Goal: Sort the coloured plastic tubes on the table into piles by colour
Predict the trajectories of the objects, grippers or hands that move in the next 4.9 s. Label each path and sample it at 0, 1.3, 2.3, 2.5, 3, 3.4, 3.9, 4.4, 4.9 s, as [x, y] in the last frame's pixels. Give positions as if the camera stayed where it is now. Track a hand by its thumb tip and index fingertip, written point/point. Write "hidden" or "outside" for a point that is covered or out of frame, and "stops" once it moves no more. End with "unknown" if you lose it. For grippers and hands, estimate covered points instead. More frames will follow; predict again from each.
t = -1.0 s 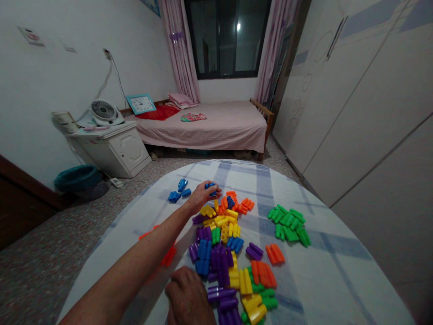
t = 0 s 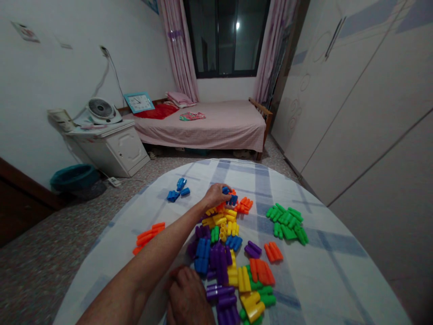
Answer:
blue tube block: [227, 191] [187, 186] [186, 192] stops
blue tube block: [233, 200] hidden [182, 203] stops
bunch of orange tube blocks: [227, 199] [227, 199] [227, 199] [229, 198] [235, 198] [231, 192] [166, 193] [152, 227] [159, 223]
left hand: [229, 197]/[231, 192] [191, 187]/[189, 181] [225, 204]/[228, 193] [227, 210]/[229, 200] [236, 200]/[240, 195] [229, 201]/[234, 190] [174, 198]/[175, 188] [152, 226]/[157, 218] [165, 187]/[169, 189]
right hand: [170, 301]/[165, 293] [174, 306]/[165, 297] [168, 303]/[164, 290] [168, 299]/[165, 291] [166, 300]/[159, 276] [171, 305]/[162, 285] [175, 299]/[163, 298] stops

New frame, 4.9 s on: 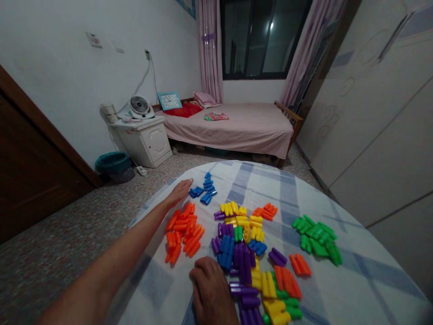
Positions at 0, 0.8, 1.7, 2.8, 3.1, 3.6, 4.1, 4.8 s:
left hand: [193, 181]/[195, 184] [199, 208]/[201, 183] [217, 182]/[220, 173] [187, 243]/[197, 241] [205, 261]/[213, 253] [206, 271]/[215, 266] stops
right hand: [199, 287]/[189, 283] [198, 286]/[190, 283] [195, 288]/[190, 283] [200, 278]/[189, 272] [259, 269]/[249, 254] outside/[319, 304] outside/[317, 303] [326, 321]/[314, 300]

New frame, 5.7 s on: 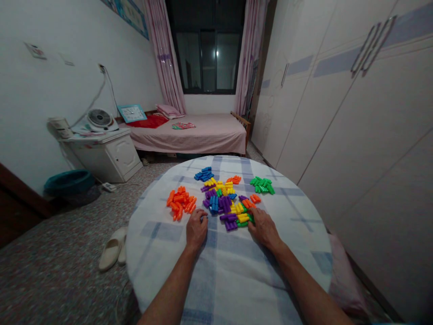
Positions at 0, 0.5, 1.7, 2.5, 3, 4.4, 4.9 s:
bunch of green tube blocks: [250, 216] hidden [269, 190] [270, 194] stops
left hand: [204, 217]/[208, 216] [205, 219]/[210, 216] [210, 198]/[210, 192] [209, 195]/[211, 192] [211, 195]/[213, 192] [218, 198]/[213, 192] [217, 183]/[212, 180]
right hand: [251, 221]/[248, 211] [244, 213]/[240, 202] [266, 186]/[264, 184] [263, 189]/[263, 185] [253, 197]/[252, 194] [254, 194]/[249, 194] [252, 195]/[249, 195]

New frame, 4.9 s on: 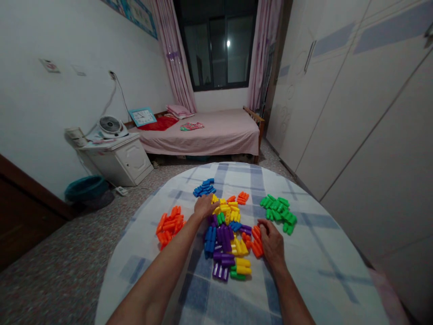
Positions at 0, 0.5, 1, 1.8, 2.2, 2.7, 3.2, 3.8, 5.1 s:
bunch of yellow tube blocks: [216, 200] [220, 201] [222, 194] [224, 194] [220, 189] [226, 292] [235, 295] [233, 322] [219, 323]
left hand: [218, 202]/[213, 197] [218, 205]/[220, 197] [221, 199]/[225, 194] [226, 203]/[228, 196] [222, 196]/[224, 186] [228, 314]/[229, 311] [229, 316]/[241, 309] outside [211, 219]/[204, 209]
right hand: [262, 225]/[257, 221] [262, 225]/[257, 221] [262, 226]/[257, 222] [262, 226]/[257, 222] [262, 226]/[257, 222] [262, 226]/[258, 222] [259, 225]/[256, 220] [247, 286]/[250, 239] [234, 260]/[241, 225]

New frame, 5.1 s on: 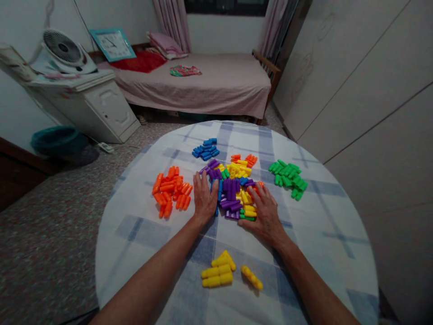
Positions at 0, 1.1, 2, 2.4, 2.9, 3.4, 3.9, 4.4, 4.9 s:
bunch of yellow tube blocks: [225, 271] [213, 260] [224, 241] stops
yellow tube block: [250, 211] [250, 211] [250, 210] hidden hidden hidden hidden hidden [242, 220]
yellow tube blocks: [245, 197] [245, 197] [245, 197] [245, 197] [243, 198] [240, 198] [241, 198] [240, 194] [238, 218]
left hand: [216, 181]/[207, 171] [208, 168]/[212, 165] [208, 169]/[213, 166] [209, 168]/[213, 166] [209, 168]/[214, 167] stops
right hand: [239, 220]/[249, 188] [219, 261]/[210, 253] [249, 212]/[249, 201] [248, 204]/[246, 193] [241, 203]/[242, 189] [238, 202]/[237, 187] [238, 201]/[239, 190] [239, 198]/[240, 189] [241, 223]/[237, 213]

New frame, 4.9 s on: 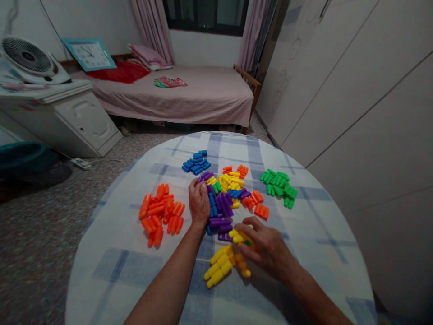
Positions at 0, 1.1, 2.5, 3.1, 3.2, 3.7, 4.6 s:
bunch of yellow tube blocks: [223, 265] [223, 265] [219, 269] [213, 279] [212, 277] [256, 250] [269, 238]
yellow tube block: [240, 238] [259, 259] hidden [260, 259] [259, 259] [298, 255] [280, 255]
yellow tube blocks: [235, 237] [244, 255] [242, 259] hidden hidden hidden [282, 234]
right hand: [239, 242]/[235, 231] [243, 220]/[241, 212] [234, 268]/[228, 238] [208, 303]/[207, 265] [206, 304]/[202, 267] [255, 257]/[249, 246] [264, 185]/[280, 171]

